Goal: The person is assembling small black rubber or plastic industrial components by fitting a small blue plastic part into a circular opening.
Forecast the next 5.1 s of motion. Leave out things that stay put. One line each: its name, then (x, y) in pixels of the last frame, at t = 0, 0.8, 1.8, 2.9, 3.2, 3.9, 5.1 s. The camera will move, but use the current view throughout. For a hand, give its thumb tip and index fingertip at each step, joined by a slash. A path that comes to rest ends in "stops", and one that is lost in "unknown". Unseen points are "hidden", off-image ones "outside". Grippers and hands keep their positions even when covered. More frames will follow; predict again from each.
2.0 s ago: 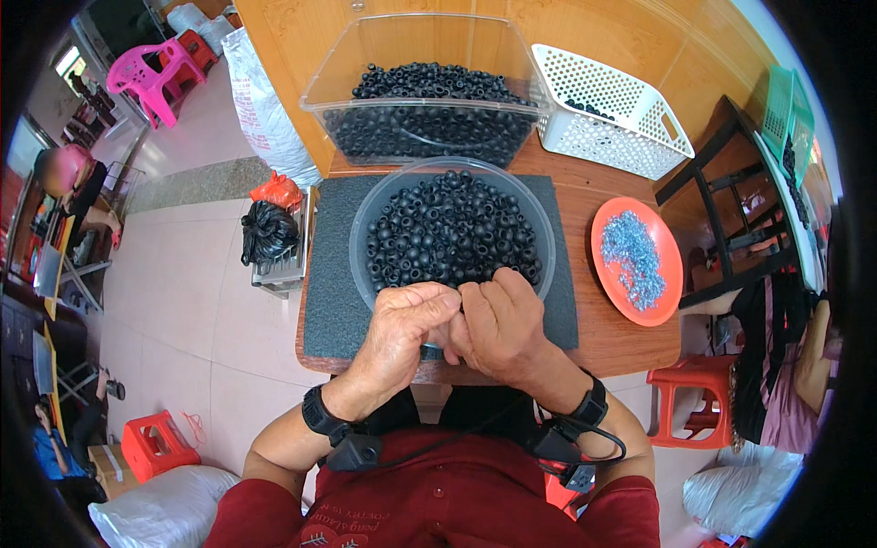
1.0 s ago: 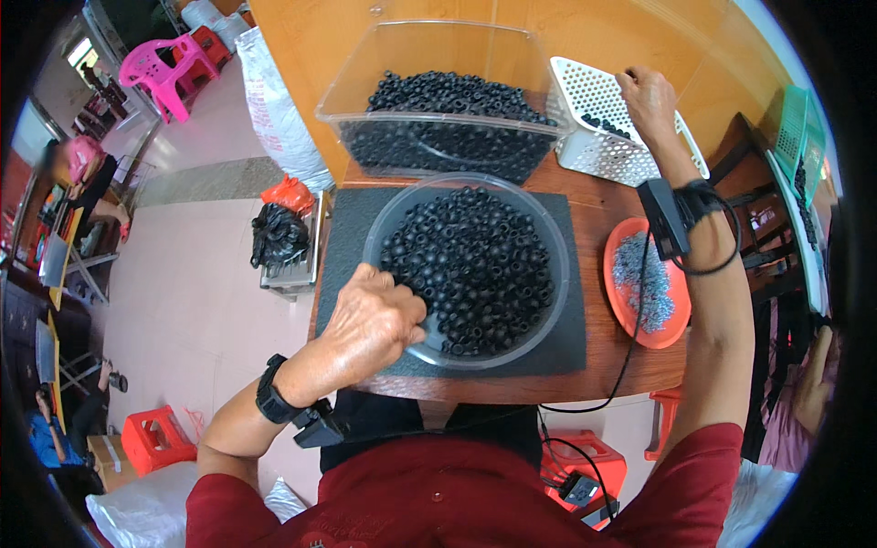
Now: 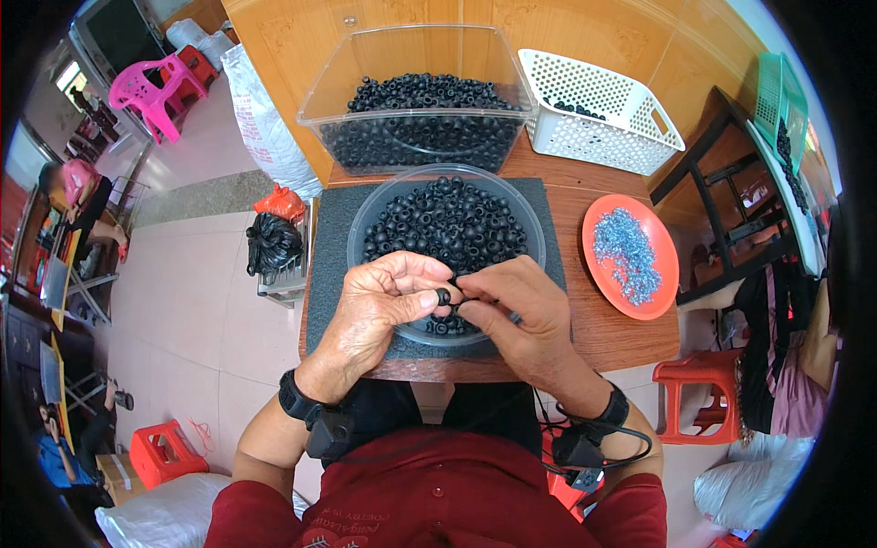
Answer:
black round plastic bead: (443, 296) (453, 306) (429, 285) (446, 301) (443, 290) (380, 270) (385, 273)
left hand: (441, 299)/(443, 273) (447, 301)/(455, 287) (424, 286)/(431, 273) (448, 306)/(451, 288) (437, 290)/(442, 277) (371, 270)/(381, 261) (376, 271)/(385, 263)
right hand: (471, 310)/(470, 289) (490, 303)/(494, 283) (599, 267)/(604, 266) (459, 299)/(459, 304) (446, 281)/(453, 293) (437, 296)/(428, 284) (436, 336)/(430, 331)

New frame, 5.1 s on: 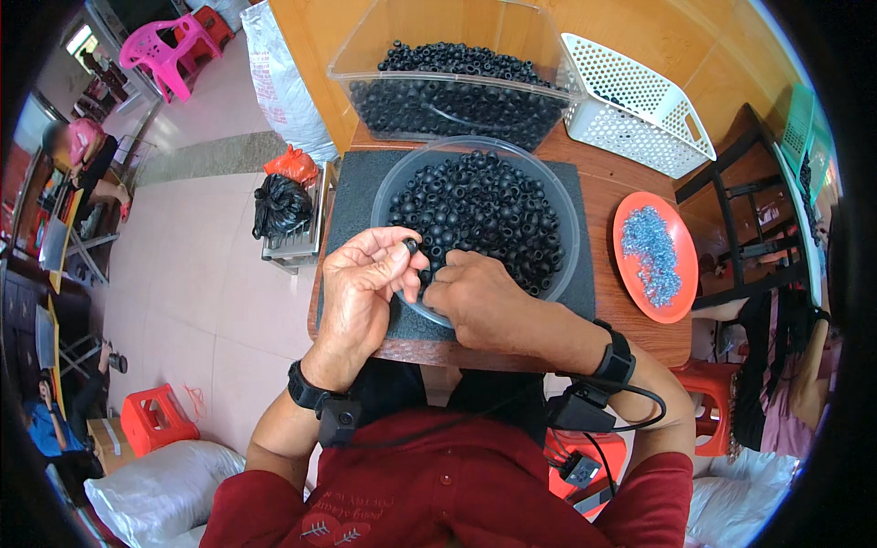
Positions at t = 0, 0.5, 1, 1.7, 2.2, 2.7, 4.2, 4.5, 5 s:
black round plastic bead: (411, 247) (413, 245) (416, 250) (462, 275) (470, 280) (473, 277) (483, 286) (486, 281) (492, 281)
left hand: (401, 244)/(411, 235) (404, 243)/(412, 236) (410, 248)/(417, 238) (459, 276)/(463, 260) (468, 282)/(472, 270) (470, 279)/(474, 265) (473, 281)/(485, 274) (475, 274)/(487, 268) (482, 276)/(489, 274)
right hand: (456, 318)/(450, 312) (431, 333)/(442, 306) (446, 321)/(452, 309) (480, 280)/(479, 265) (485, 285)/(487, 271) (491, 277)/(490, 268) (501, 289)/(502, 272) stops

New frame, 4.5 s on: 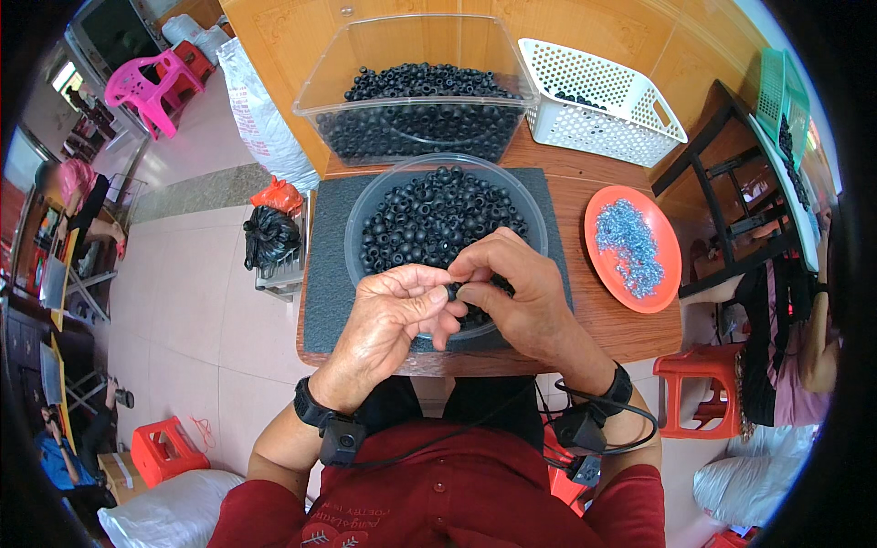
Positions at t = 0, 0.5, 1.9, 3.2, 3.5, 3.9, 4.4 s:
left hand: (441, 285)/(454, 278) (448, 286)/(455, 283) (444, 281)/(456, 293) (410, 306)/(408, 293) (419, 308)/(416, 305) (415, 300)/(416, 290) (443, 307)/(440, 276)
right hand: (469, 289)/(464, 273) (466, 292)/(461, 276) (456, 309)/(470, 304) (579, 123)/(582, 114) (576, 198)/(577, 188) (555, 264)/(553, 252) (458, 308)/(461, 298)

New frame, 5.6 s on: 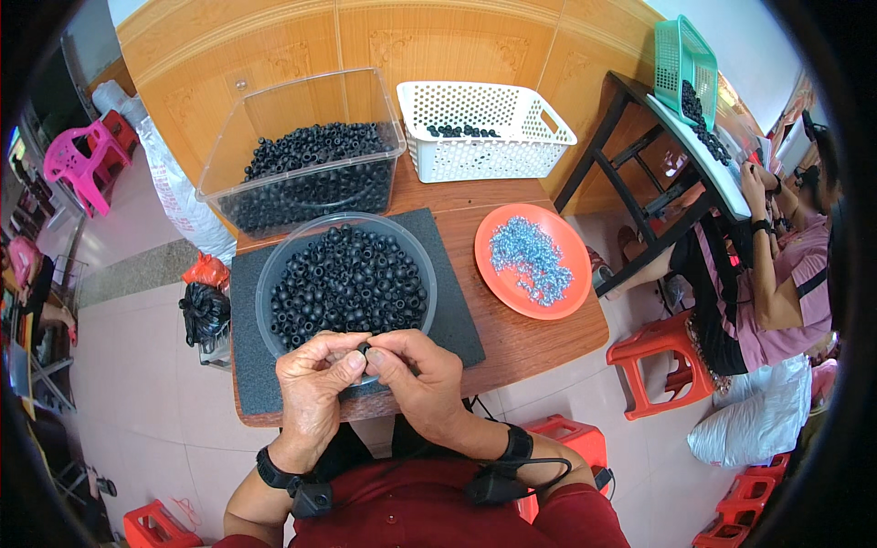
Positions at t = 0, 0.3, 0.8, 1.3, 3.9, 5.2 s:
black round plastic bead: (363, 348) (364, 347) (324, 346) hidden (99, 432) (333, 359)
left hand: (364, 358)/(364, 338) (367, 353)/(363, 339) (322, 353)/(324, 336) unknown
right hand: (373, 356)/(371, 344) (376, 348)/(374, 346) (415, 336)/(414, 306) (755, 494)/(797, 360) (572, 239)/(566, 217) (510, 285)/(509, 277)

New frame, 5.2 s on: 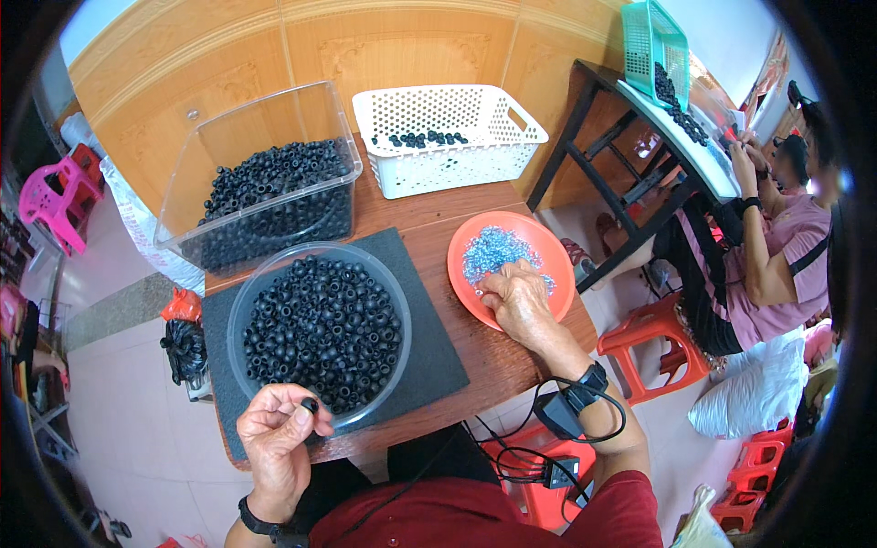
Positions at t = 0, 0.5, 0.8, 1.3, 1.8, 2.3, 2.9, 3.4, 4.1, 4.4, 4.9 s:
black round plastic bead: (310, 406) (318, 398) (347, 369) (319, 370) (320, 373) (322, 387) (318, 385) (322, 383) (275, 386) (271, 385) (278, 377)
left hand: (304, 405)/(305, 398) (317, 400)/(315, 392) (346, 374)/(343, 361) (318, 375)/(316, 362) (310, 377)/(315, 364) (322, 391)/(320, 372) (316, 390)/(320, 372) (319, 389)/(324, 374) (270, 391)/(274, 378) (267, 390)/(271, 378) (275, 380)/(278, 369)
right hand: (489, 298)/(487, 290) (484, 294)/(490, 294) (395, 376)/(402, 372) (340, 396)/(337, 386) (334, 397)/(330, 389) (338, 391)/(339, 384) (321, 375)/(333, 381) (324, 376)/(342, 382) (314, 350)/(310, 347) (318, 354)/(313, 350) (314, 378)/(316, 366)

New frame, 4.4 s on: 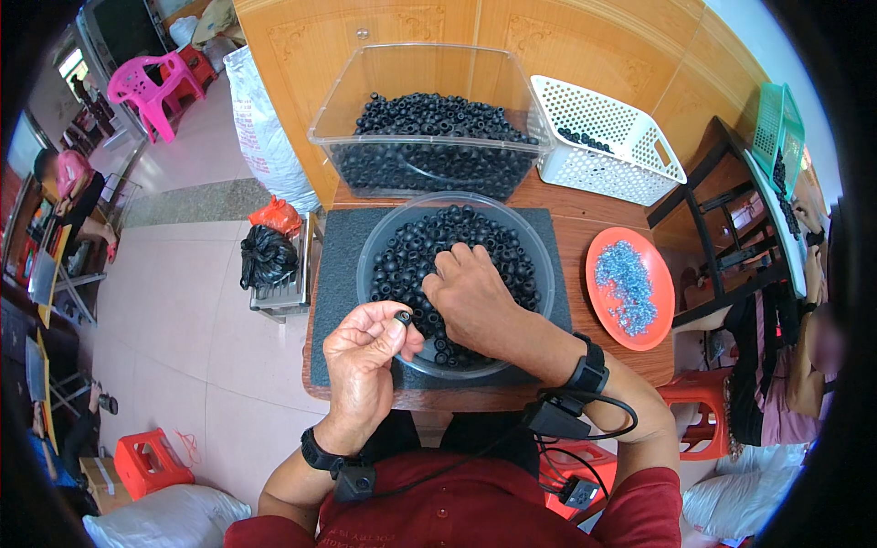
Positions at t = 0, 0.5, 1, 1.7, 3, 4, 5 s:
black round plastic bead: (403, 318) (414, 312) (430, 313) (439, 322) (457, 339) stops
left hand: (399, 321)/(403, 310) (413, 313)/(414, 304) (429, 316)/(429, 302) (439, 327)/(435, 308) (448, 340)/(454, 329) (455, 340)/(465, 329) (452, 346)/(461, 334)
right hand: (446, 302)/(443, 297) (451, 324)/(462, 312) (448, 338)/(457, 324) (451, 344)/(461, 328) (473, 347)/(477, 331) stops

